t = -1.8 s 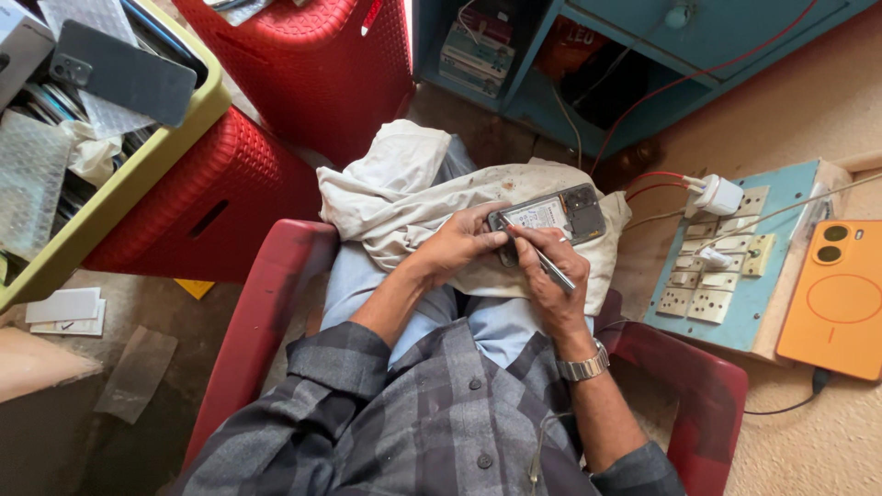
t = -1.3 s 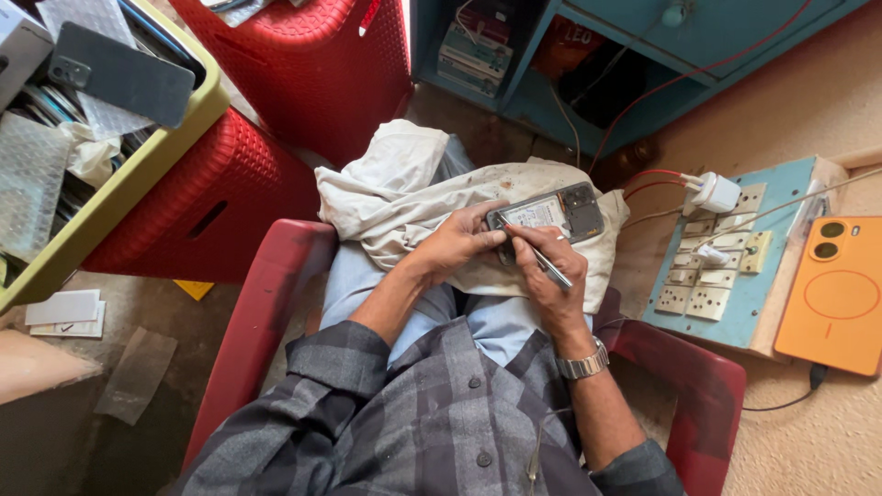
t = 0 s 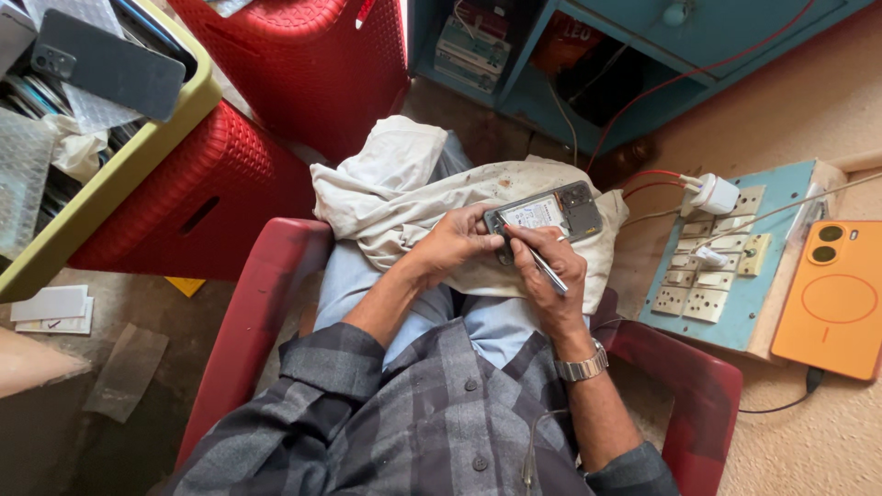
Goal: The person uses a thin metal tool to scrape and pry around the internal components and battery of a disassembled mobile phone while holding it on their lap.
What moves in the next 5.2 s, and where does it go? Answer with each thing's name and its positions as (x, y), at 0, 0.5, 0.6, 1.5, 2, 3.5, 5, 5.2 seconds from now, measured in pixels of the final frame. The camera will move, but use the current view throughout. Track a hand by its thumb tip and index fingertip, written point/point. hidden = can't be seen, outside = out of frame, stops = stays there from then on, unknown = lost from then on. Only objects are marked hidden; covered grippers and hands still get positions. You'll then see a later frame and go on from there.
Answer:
disassembled phone with exposed battery: (543, 220) (540, 219) (541, 220) (542, 219) (542, 219) (543, 221) (536, 250) (523, 243)
thin metal tool: (537, 260) (529, 263) (537, 258) (535, 255) (537, 255) (541, 259) (585, 239) (568, 240)
left hand: (501, 240)/(513, 217) (499, 238)/(511, 212) (498, 237)/(511, 211) (499, 235)/(511, 208) (501, 235)/(512, 210) (499, 235)/(509, 207) (500, 229)/(521, 205) (504, 208)/(517, 194)
right hand: (516, 241)/(512, 224) (508, 245)/(504, 226) (512, 244)/(508, 225) (517, 237)/(513, 220) (518, 236)/(514, 219) (524, 242)/(519, 229) (562, 228)/(559, 212) (547, 226)/(545, 212)

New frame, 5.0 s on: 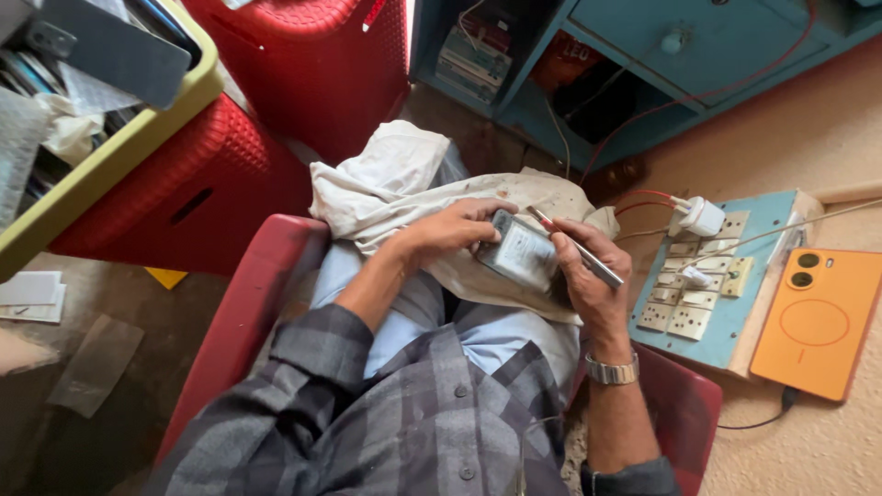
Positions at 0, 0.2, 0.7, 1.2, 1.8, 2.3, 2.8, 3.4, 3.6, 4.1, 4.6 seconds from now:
disassembled phone with exposed battery: (531, 259) (518, 251) (519, 249) (518, 249) (517, 250) (515, 253) (515, 254) (516, 253) (518, 254) (524, 251) (552, 232)
thin metal tool: (580, 251) (563, 251) (557, 248) (556, 248) (557, 247) (560, 252) (558, 251) (560, 255) (562, 254) (578, 251) (550, 260)
left hand: (496, 237)/(518, 214) (501, 217)/(514, 203) (499, 207)/(517, 207) (495, 210)/(514, 206) (495, 210)/(515, 209) (495, 212)/(516, 211) (496, 212)/(515, 210) (498, 215)/(517, 211) (497, 215)/(518, 211) (498, 215)/(514, 212) (508, 232)/(511, 231)
right hand: (558, 239)/(556, 223) (543, 236)/(542, 222) (536, 237)/(534, 222) (535, 237)/(530, 221) (536, 234)/(531, 221) (536, 238)/(529, 226) (537, 238)/(530, 226) (538, 242)/(532, 228) (540, 239)/(535, 225) (554, 234)/(550, 222) (531, 240)/(531, 224)

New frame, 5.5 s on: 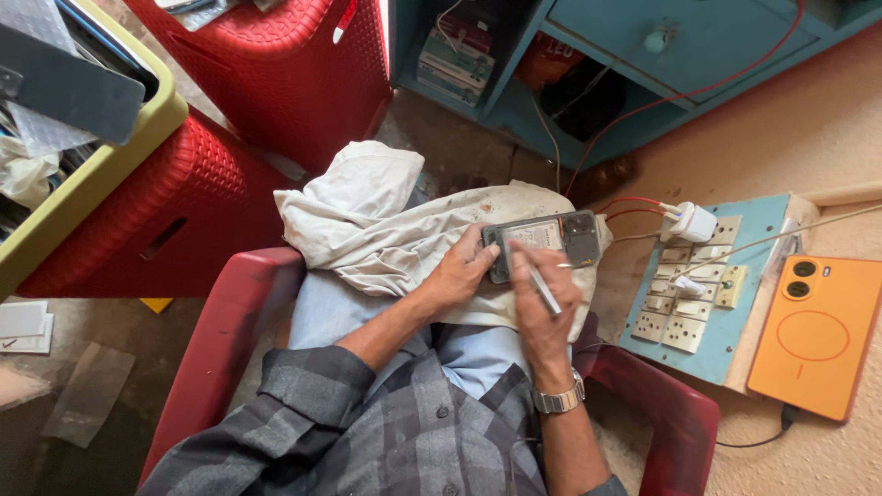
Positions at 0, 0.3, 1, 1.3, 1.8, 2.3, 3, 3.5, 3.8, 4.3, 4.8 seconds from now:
thin metal tool: (535, 278) (526, 280) (524, 276) (521, 276) (520, 275) (525, 277) (540, 273) (551, 272) (551, 272) (555, 274) (543, 275)
right hand: (518, 259)/(518, 241) (512, 261)/(511, 243) (512, 257)/(514, 237) (506, 260)/(507, 238) (511, 261)/(512, 240) (517, 256)/(518, 236) (527, 256)/(531, 236) (544, 253)/(549, 234) (546, 252)/(551, 234) (550, 253)/(554, 236) (527, 253)/(529, 234)

